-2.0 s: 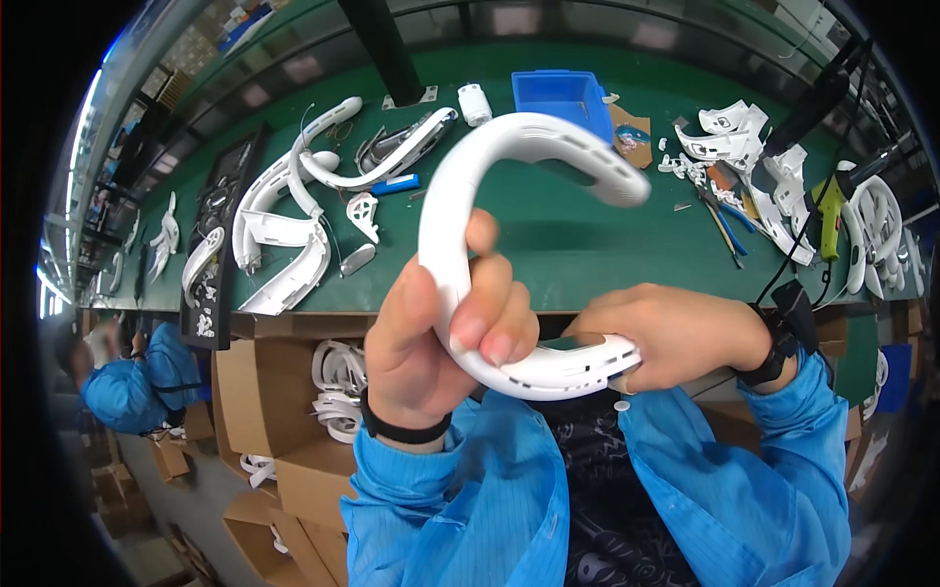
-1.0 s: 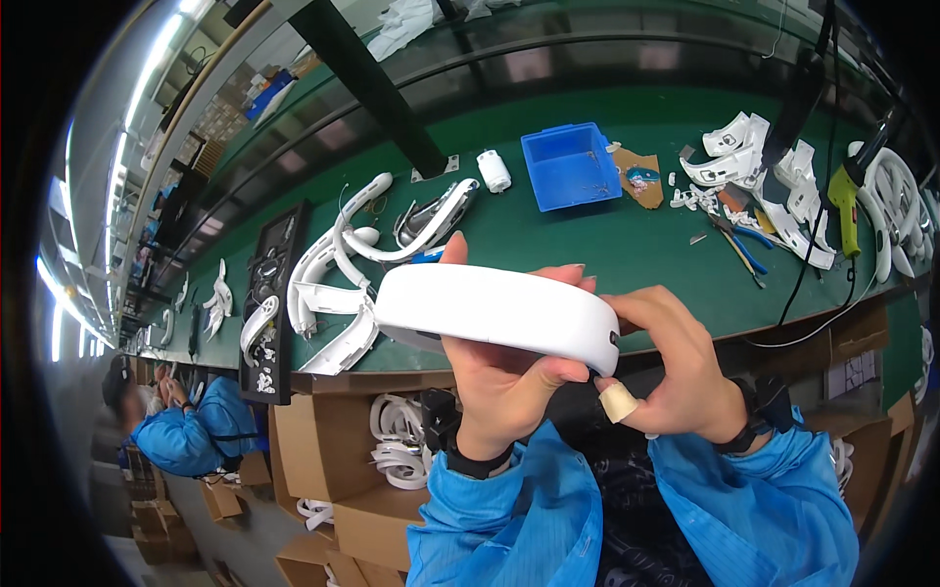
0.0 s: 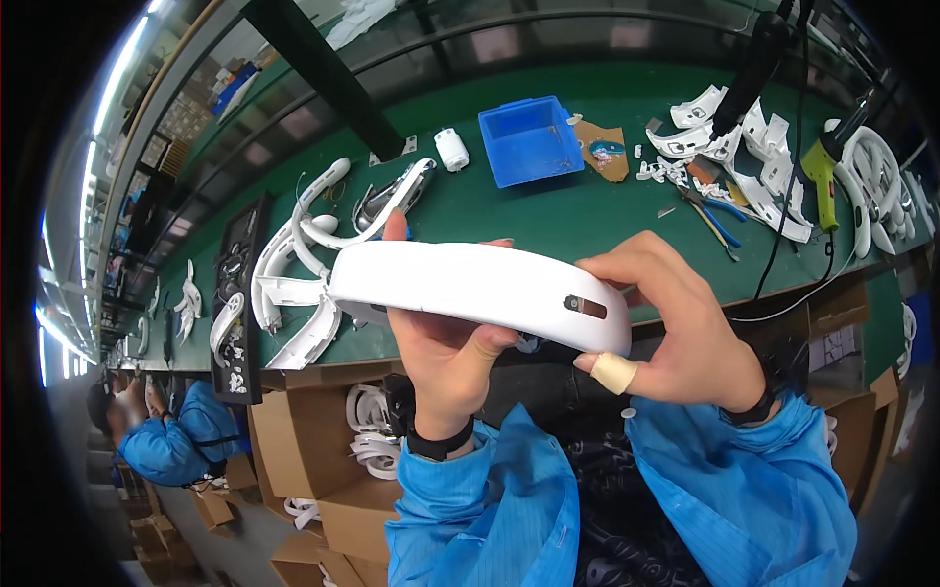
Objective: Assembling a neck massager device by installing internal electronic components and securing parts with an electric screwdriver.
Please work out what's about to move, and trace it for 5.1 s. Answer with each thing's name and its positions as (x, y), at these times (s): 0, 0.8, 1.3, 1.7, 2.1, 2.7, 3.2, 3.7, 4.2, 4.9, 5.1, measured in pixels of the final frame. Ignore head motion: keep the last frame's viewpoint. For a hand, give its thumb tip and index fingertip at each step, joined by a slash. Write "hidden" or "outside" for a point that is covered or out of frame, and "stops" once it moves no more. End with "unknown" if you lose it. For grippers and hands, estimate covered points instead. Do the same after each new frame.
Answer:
white U-shaped neck massager body: (463, 311) (377, 394) (399, 375) (426, 355) (452, 342) (474, 354) (494, 374) (499, 390) (439, 411) (472, 398) (471, 397)
curved white cover with slot: (485, 285) (526, 229) (506, 226) (514, 226) stops
shiny chrome end cap: hidden (495, 371) (531, 359) (553, 338) (569, 324) hidden hidden hidden (660, 251) (614, 232) (614, 232)
left hand: (527, 329)/(396, 218) (310, 457)/(260, 304) (327, 433)/(298, 296) (319, 399)/(317, 289) (396, 419)/(367, 262) (474, 318)/(473, 281) (512, 362)/(509, 337) (519, 378)/(518, 357) (395, 380)/(387, 353) (426, 365)/(422, 337) (426, 363)/(422, 336)
right hand: (593, 355)/(590, 268) (560, 257)/(549, 205) (545, 262)/(532, 210) (554, 333)/(514, 311) (567, 316)/(526, 328) (549, 435)/(568, 406) (566, 486)/(590, 444) (562, 486)/(592, 467) (647, 199)/(675, 209) (688, 226)/(675, 203) (684, 229)/(672, 208)

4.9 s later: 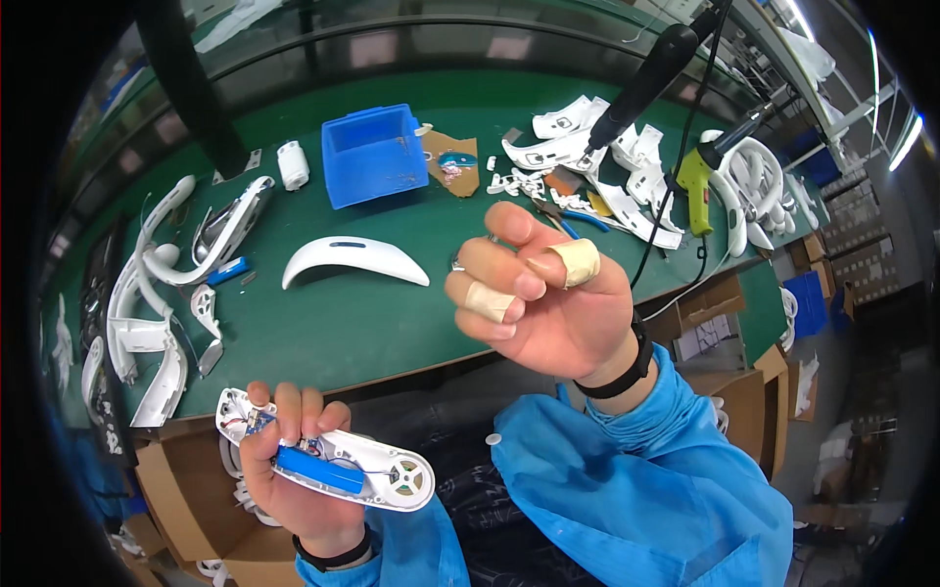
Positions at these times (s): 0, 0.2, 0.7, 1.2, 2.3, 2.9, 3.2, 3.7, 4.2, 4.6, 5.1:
white U-shaped neck massager body: (323, 458) (322, 456) (310, 467) (306, 465) (307, 471) (296, 475) (316, 457) (374, 430) (423, 440) (450, 357) (440, 337)
curved white cover with slot: (355, 254) (355, 254) (349, 253) (302, 234) stops
shiny chrome end cap: (458, 267) (458, 267) (458, 267) hidden (390, 222) (408, 224) stops
left hand: (267, 426)/(259, 394) (268, 424)/(259, 392) (277, 434)/(265, 405) (279, 435)/(266, 411) (289, 443)/(277, 417) (221, 444)/(256, 421) (229, 446)/(279, 405) (273, 493)/(342, 440) (413, 477)/(416, 428) (459, 432)/(453, 381) (465, 400)/(454, 357)
right hand: (547, 252)/(531, 227) (542, 257)/(527, 233) (397, 281)/(392, 241) (422, 262)/(430, 231) (402, 248)/(405, 222) (346, 342)/(345, 312) (361, 451)/(345, 436) (401, 397)/(388, 408) (429, 390)/(415, 391) (523, 287)/(490, 321) (466, 428)/(469, 405)

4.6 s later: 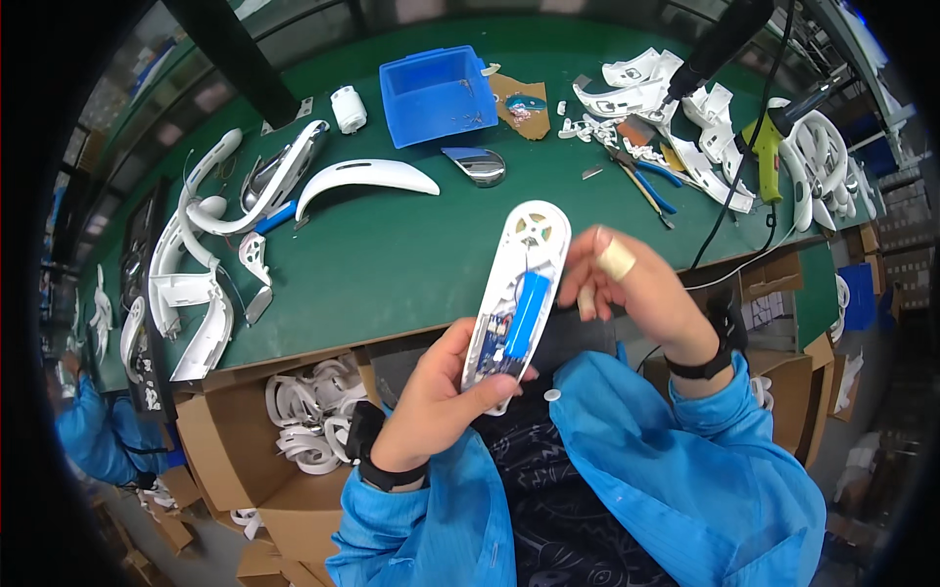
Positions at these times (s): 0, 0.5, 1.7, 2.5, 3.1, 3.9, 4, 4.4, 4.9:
white U-shaped neck massager body: (517, 305) (505, 285) (505, 275) (505, 254) (517, 251) stops
shiny chrome end cap: (476, 164) (476, 164) (488, 158) (574, 172) stops
black electric screwdriver: (723, 43) (723, 43) (723, 43) (723, 43) (723, 43) (666, 15) (637, 15) (650, 1) (635, 30)
left hand: (522, 387)/(518, 331) (528, 353)/(519, 306) (513, 344)/(486, 320) (520, 331)/(496, 322) (471, 181)/(467, 169) (509, 191)/(505, 161) (518, 173)/(510, 143) (463, 111)/(461, 100) (490, 171)/(501, 156)
right hand: (599, 235)/(560, 270) (525, 383)/(529, 358) (536, 190)/(496, 169) (549, 312)/(547, 270) (827, 191)/(789, 175) outside outside outside outside

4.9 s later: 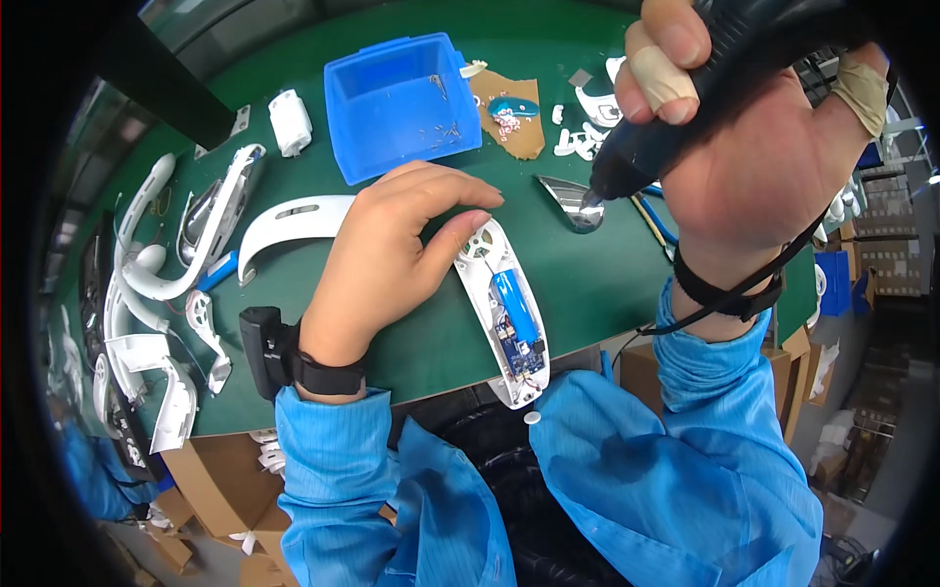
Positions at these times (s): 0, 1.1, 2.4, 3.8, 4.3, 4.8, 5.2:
black electric screwdriver: (727, 70) (625, 171) (562, 159) (512, 193) (650, 175) (702, 188) (631, 247)
left hand: (473, 213)/(488, 193) (486, 265)/(499, 227) (478, 221)/(479, 220) (493, 220)/(489, 213) (495, 219)/(502, 207) (504, 249)/(506, 235) (495, 260)/(505, 235)

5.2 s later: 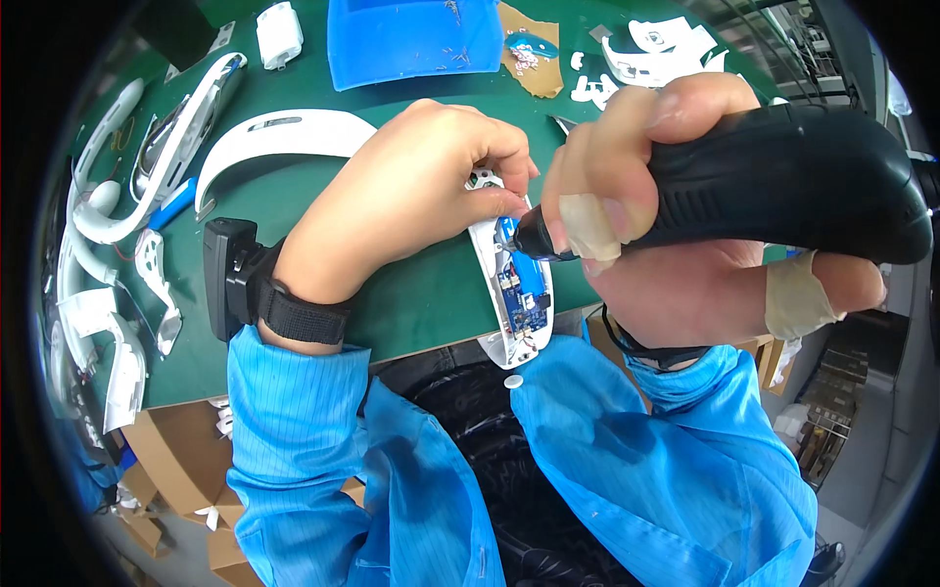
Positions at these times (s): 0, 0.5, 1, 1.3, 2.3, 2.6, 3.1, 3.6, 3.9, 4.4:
black electric screwdriver: (734, 183) (711, 186) (704, 211) (710, 210) (797, 201) (763, 317) (734, 254) (713, 260) (709, 257) (697, 296)
left hand: (501, 200)/(517, 173) (512, 195)/(513, 177) (512, 193)/(513, 175) (518, 188)/(510, 171) (535, 220)/(539, 207) (520, 224)/(524, 211) (512, 225)/(519, 206) (507, 247)/(504, 232) (505, 247)/(501, 233) (511, 241)/(507, 227)
right hand: (879, 345)/(673, 53) (851, 370)/(646, 115) (864, 391)/(641, 128) (864, 382)/(641, 121) (917, 249)/(851, 71) (852, 429)/(778, 243) (847, 386)/(699, 160) (835, 405)/(675, 171) (838, 404)/(670, 157) (817, 445)/(670, 209)

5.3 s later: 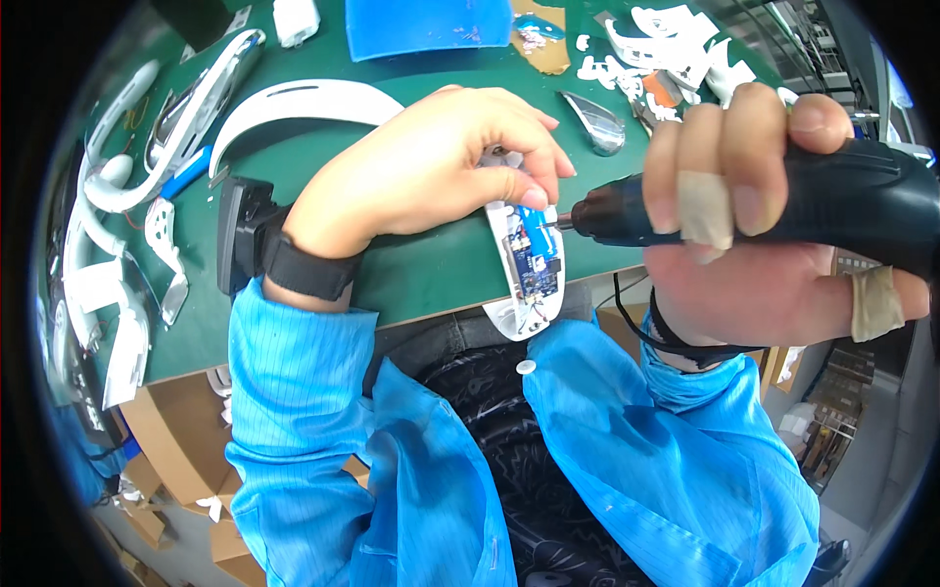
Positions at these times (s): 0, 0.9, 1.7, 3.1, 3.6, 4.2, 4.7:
white U-shaped neck massager body: (527, 242) (535, 252) (533, 253) (556, 227) stops
black electric screwdriver: (764, 198) (756, 313) (735, 332) (857, 209) (863, 189) (870, 135) (866, 135)
left hand: (523, 202)/(540, 188) (536, 206)/(535, 193) (528, 204)/(523, 189) (428, 13)/(407, 7) outside (601, 180)/(594, 151) (597, 179)/(591, 151)
right hand: (899, 360)/(816, 106) (799, 437)/(787, 279) (781, 456)/(739, 311) (904, 292)/(837, 147) (906, 265)/(817, 126) unknown

